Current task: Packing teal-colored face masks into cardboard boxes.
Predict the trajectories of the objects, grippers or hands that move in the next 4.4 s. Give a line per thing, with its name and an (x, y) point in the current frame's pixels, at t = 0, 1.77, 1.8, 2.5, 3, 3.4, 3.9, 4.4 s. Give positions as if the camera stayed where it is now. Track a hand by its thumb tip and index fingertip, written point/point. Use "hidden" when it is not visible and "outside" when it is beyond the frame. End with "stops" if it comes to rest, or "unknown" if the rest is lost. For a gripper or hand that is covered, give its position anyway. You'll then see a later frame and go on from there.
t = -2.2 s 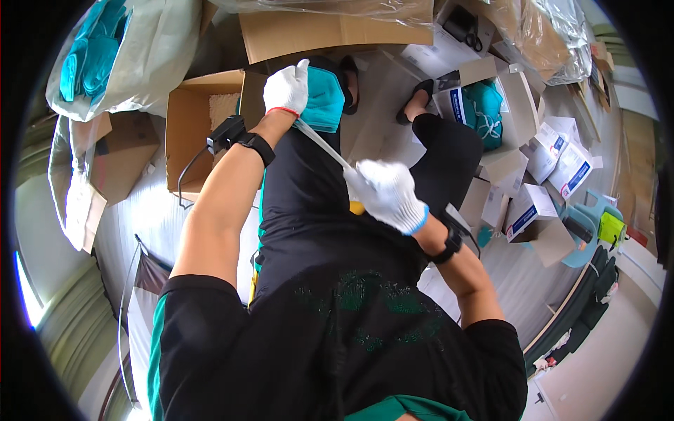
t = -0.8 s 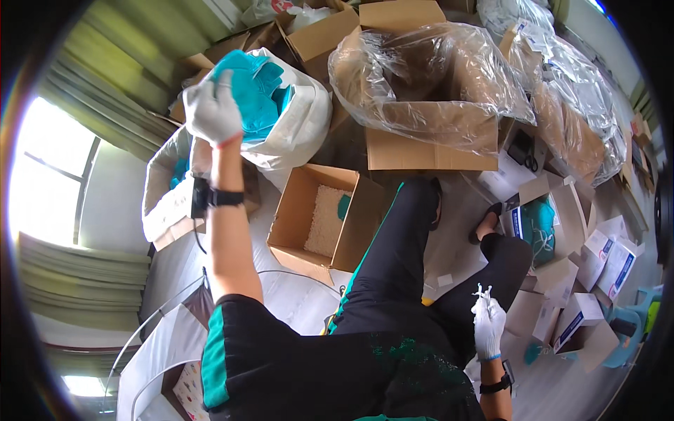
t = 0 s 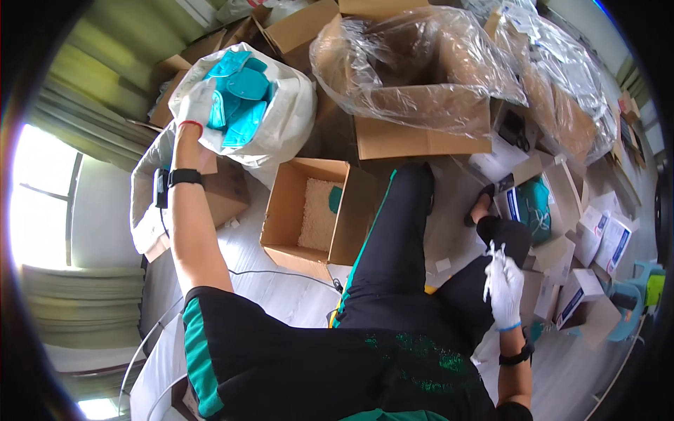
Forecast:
bundle of white elastic straps: (494, 261) (535, 310) (558, 296) (532, 265) (526, 277) (522, 242) (447, 322) (442, 314)
left hand: (210, 80)/(210, 82) (411, 278)/(393, 273) (406, 261)/(389, 257) (532, 251)/(532, 268) (528, 228)/(527, 256) (519, 274)/(503, 288) (413, 314)/(397, 313) (371, 307)/(357, 304)
right hand: (493, 264)/(491, 269) (536, 321)/(542, 312) (554, 309)/(557, 296) (547, 249)/(549, 239) (551, 245)/(551, 237) (525, 253)/(528, 251) (469, 341)/(488, 339) (490, 326)/(505, 325)

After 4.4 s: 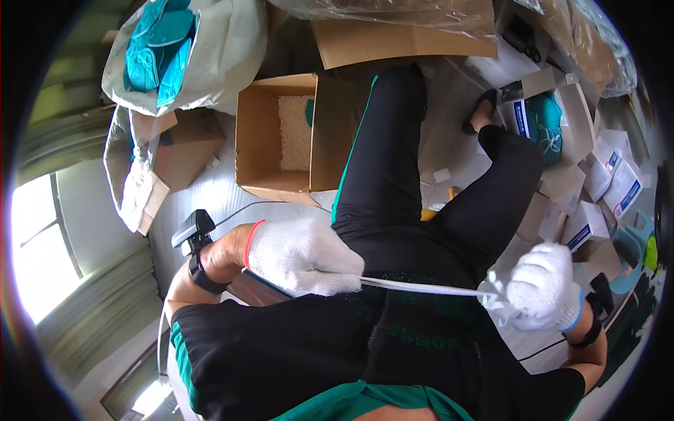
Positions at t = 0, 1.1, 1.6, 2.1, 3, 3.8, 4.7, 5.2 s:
bundle of white elastic straps: (437, 288) (467, 127) outside hidden hidden hidden hidden hidden
stack of teal face masks: hidden hidden hidden (543, 117) (540, 114) (588, 130) (477, 74) (426, 131)
bundle of white elastic straps: hidden hidden hidden hidden hidden (565, 142) (510, 165) (463, 198)
left hand: (348, 289)/(331, 284) (453, 144)/(456, 130) outside outside (437, 61)/(443, 45) (488, 82)/(491, 55) (486, 64)/(482, 69) (443, 110)/(426, 110)
right hand: (495, 298)/(512, 297) (470, 147)/(459, 132) (513, 170)/(502, 168) (529, 153)/(535, 141) (543, 125)/(547, 127) (596, 148)/(595, 146) (490, 143)/(481, 144) (465, 215)/(451, 225)

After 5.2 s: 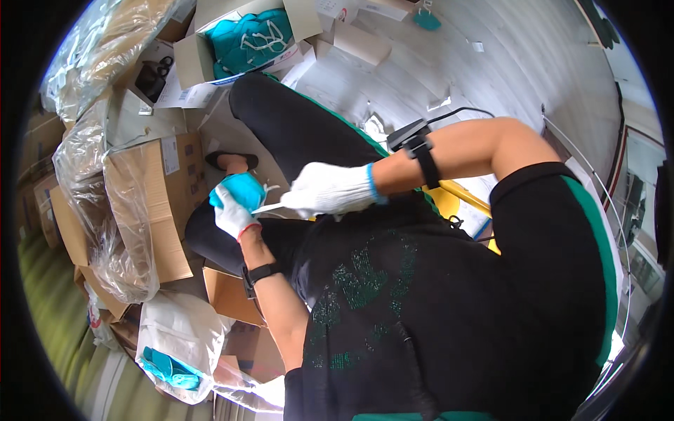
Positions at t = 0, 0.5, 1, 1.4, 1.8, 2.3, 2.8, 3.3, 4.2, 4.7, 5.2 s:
stack of teal face masks: (241, 193) (248, 162) (278, 143) (288, 138) (273, 158) (235, 208) (193, 192) (197, 247) (204, 259) (209, 265) (220, 257)
bundle of white elastic straps: (272, 206) (298, 158) (301, 163) (304, 168) (366, 162) (259, 143) (259, 161) (278, 242) (271, 225) (253, 238) (387, 103)
left hand: (215, 187)/(223, 190) (223, 154)/(236, 155) (264, 133)/(272, 140) (271, 119)/(279, 126) (266, 138)/(275, 145) (252, 165)/(270, 171) (199, 176)/(195, 162) (179, 228)/(193, 216) (190, 233)/(206, 235) (198, 231)/(212, 233) (219, 239)/(222, 239)
right hand: (290, 205)/(305, 213) (302, 149)/(322, 159) (287, 193)/(288, 187) (320, 184)/(325, 180) (354, 165)/(367, 165) (256, 168)/(263, 141) (226, 130)/(228, 132) (243, 251)/(258, 244) (292, 215)/(305, 214) (239, 229)/(252, 232) (361, 70)/(384, 91)

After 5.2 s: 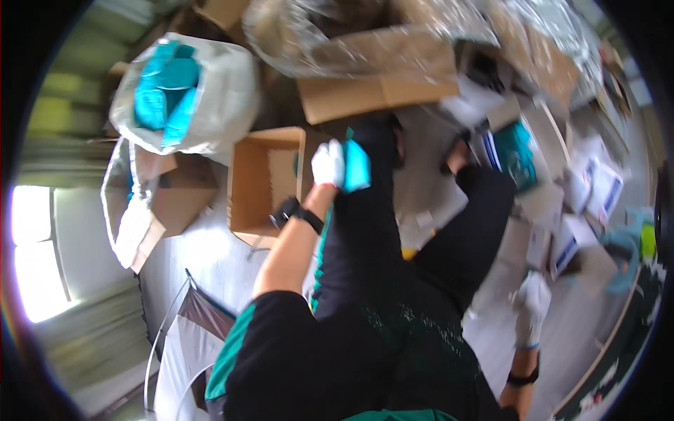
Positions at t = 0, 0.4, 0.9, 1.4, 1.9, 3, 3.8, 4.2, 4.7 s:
stack of teal face masks: (354, 165) (217, 103) (195, 81) (195, 81) (195, 81) hidden hidden hidden hidden
bundle of white elastic straps: (520, 295) (491, 268) (488, 206) (496, 190) (490, 197) (497, 212) (462, 272) (549, 226) (525, 224)
left hand: (338, 147)/(333, 148) (213, 105)/(211, 106) (238, 76)/(241, 68) (476, 203)/(493, 171) (471, 198)/(476, 189) (490, 225)/(478, 234) (434, 268)/(438, 268) (404, 198)/(396, 212) (513, 252)/(511, 240)
right hand: (537, 276)/(526, 291) (508, 249)/(498, 263) (516, 207)/(505, 194) (513, 196)/(512, 168) (505, 200)/(501, 180) (521, 187)/(510, 189) (469, 287)/(482, 284) (550, 252)/(557, 234) (530, 229)/(528, 216)

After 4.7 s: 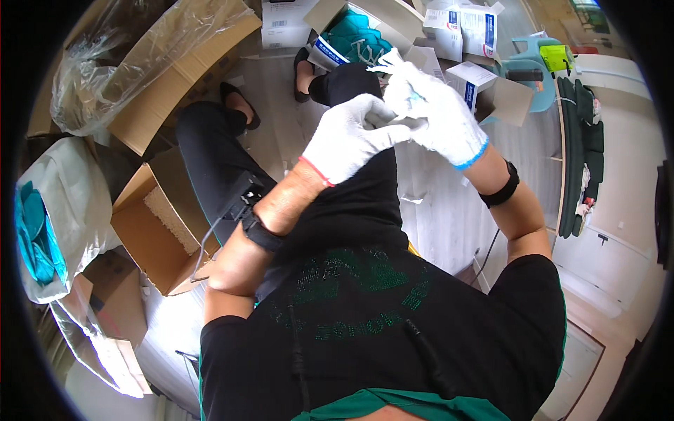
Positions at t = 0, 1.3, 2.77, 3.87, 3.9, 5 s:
bundle of white elastic straps: (396, 95) (391, 187) (434, 184) (364, 105) (364, 106) (256, 111)
left hand: (401, 131)/(392, 121) (254, 217)/(240, 241) (213, 194)/(232, 181) (365, 130)/(363, 140) (367, 133)/(364, 146) (261, 117)/(242, 95)
right hand: (403, 97)/(394, 86) (449, 176)/(449, 185) (427, 183)/(444, 188) (377, 86)/(363, 82) (382, 82)/(371, 83) (263, 117)/(244, 113)

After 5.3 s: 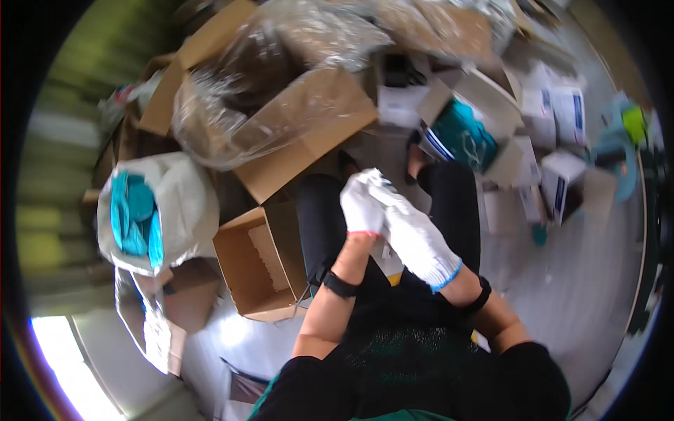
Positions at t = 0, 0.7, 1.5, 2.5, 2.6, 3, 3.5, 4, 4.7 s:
stack of teal face masks with straps: hidden (462, 134) (455, 145) (465, 160) (455, 163) (373, 122) (409, 123) (406, 119) (388, 123)
left hand: (375, 183)/(372, 178) (231, 112)/(222, 111) (297, 150)/(300, 146) (453, 151)/(451, 149) (437, 150)/(434, 145) (367, 139)/(362, 133) (347, 141)/(369, 136) (376, 136)/(381, 122) (350, 141)/(363, 122)
right hand: (396, 205)/(380, 196) (479, 153)/(477, 150) (464, 154)/(468, 146) (478, 134)/(474, 124) (479, 146)/(476, 137) (494, 163)/(494, 161) (441, 171)/(442, 164) (452, 155)/(452, 136) (426, 158)/(437, 133)

